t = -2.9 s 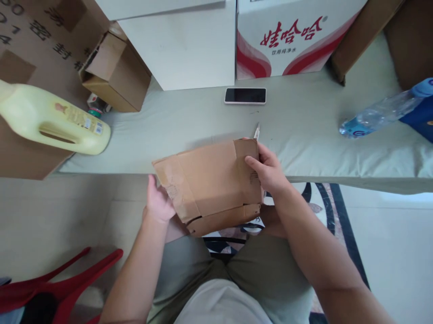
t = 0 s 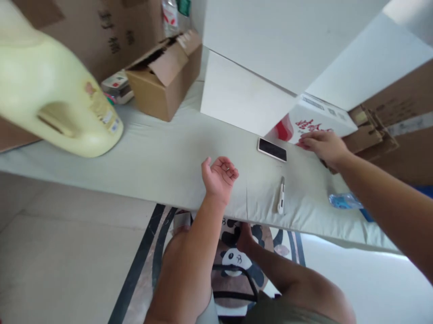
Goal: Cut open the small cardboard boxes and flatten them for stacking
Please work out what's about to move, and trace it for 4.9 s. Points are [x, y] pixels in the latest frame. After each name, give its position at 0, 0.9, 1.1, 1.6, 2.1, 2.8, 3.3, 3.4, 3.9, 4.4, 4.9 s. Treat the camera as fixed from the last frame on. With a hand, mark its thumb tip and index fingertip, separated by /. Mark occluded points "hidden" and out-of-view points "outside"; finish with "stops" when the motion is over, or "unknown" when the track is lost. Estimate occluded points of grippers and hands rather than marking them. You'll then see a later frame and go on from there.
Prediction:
small brown cardboard box: [166, 76] [183, 93] [211, 126] [257, 178] [254, 183] [247, 182] [251, 183] [253, 184] [245, 178] [255, 152] [275, 157]
left hand: [209, 158]/[225, 162] [168, 160]/[178, 161] [157, 162]/[170, 162] [222, 163]/[222, 156] [237, 162]/[223, 154] [233, 163]/[219, 156] [234, 158]/[231, 153] [239, 160]/[240, 155] [222, 160]/[232, 152] [221, 157]/[225, 159] [244, 168]/[243, 187]
right hand: [291, 140]/[289, 139] [187, 115]/[192, 97] [231, 147]/[232, 131] [279, 197]/[282, 183] [287, 203]/[295, 184] [290, 208]/[279, 195] [291, 209]/[281, 199] [290, 210]/[281, 201] [293, 204]/[288, 188] [301, 202]/[278, 186] [311, 206]/[300, 186]

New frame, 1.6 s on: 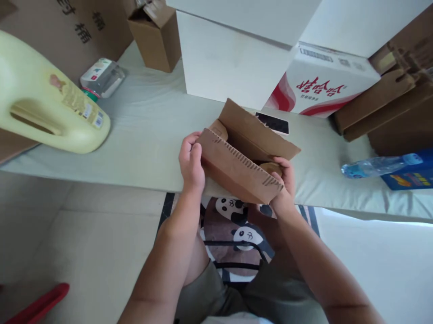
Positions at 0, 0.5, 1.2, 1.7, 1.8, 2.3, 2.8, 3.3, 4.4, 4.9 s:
small brown cardboard box: [245, 155] [244, 160] [237, 161] [241, 160] [243, 161] [235, 156] [245, 127] [267, 128] hidden [241, 158]
white utility knife: [291, 157] [291, 157] [291, 157] [291, 157] [291, 157] [291, 157] [291, 157] hidden [286, 162] [288, 166]
left hand: [194, 141]/[201, 135] [215, 139]/[203, 133] [211, 140]/[201, 136] [213, 135]/[212, 131] [219, 137]/[221, 132] [202, 139]/[212, 130] [204, 137]/[210, 139] [230, 145]/[233, 166] unknown
right hand: [270, 171]/[273, 157] [278, 176]/[286, 155] [281, 181]/[270, 170] [282, 183]/[272, 174] [281, 184]/[272, 175] [286, 177]/[282, 161] [292, 173]/[269, 160] [301, 176]/[290, 157] [280, 166]/[280, 165] [291, 165]/[288, 153]

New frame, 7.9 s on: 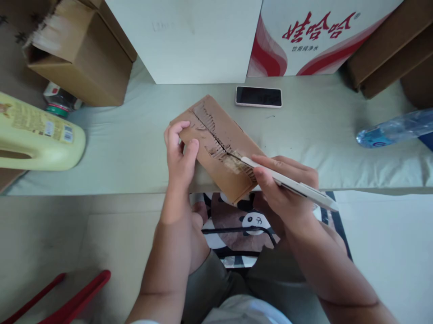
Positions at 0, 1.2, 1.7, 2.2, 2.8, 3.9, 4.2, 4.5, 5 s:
small brown cardboard box: [221, 148] [221, 149] [221, 149] [221, 149] [225, 149] [210, 157] [201, 157] [210, 149] [224, 149]
white utility knife: [290, 183] [295, 179] [298, 181] [302, 183] [330, 173] [271, 151] [279, 145] stops
left hand: [197, 142]/[188, 125] [197, 141]/[188, 125] [198, 140]/[188, 126] [196, 141]/[188, 126] [198, 140]/[189, 125] [180, 146]/[189, 146] [169, 147]/[173, 146] [178, 139]/[180, 140] [192, 136]/[198, 137]
right hand: [252, 170]/[245, 163] [262, 165]/[256, 171] [266, 168]/[258, 176] [266, 170]/[259, 180] [347, 149]/[305, 167] [274, 159]/[273, 140] [256, 162]/[247, 160] [267, 157]/[251, 157] [257, 168]/[258, 159]

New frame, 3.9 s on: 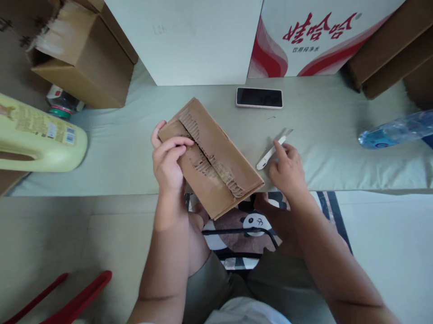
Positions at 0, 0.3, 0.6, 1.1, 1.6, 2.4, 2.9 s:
small brown cardboard box: [210, 158] [201, 159] [210, 151] [224, 151] [227, 152] [235, 153] [229, 143]
left hand: [180, 147]/[189, 148] [169, 148]/[173, 148] [178, 141]/[180, 142] [192, 138]/[198, 139] [190, 140]/[186, 144] [182, 138]/[204, 142] [175, 131]/[195, 139]
right hand: [274, 160]/[274, 141] [256, 163]/[247, 161] [267, 159]/[251, 158] [257, 170]/[258, 161] [272, 157]/[266, 154] [306, 160]/[264, 161] [304, 162]/[266, 163]

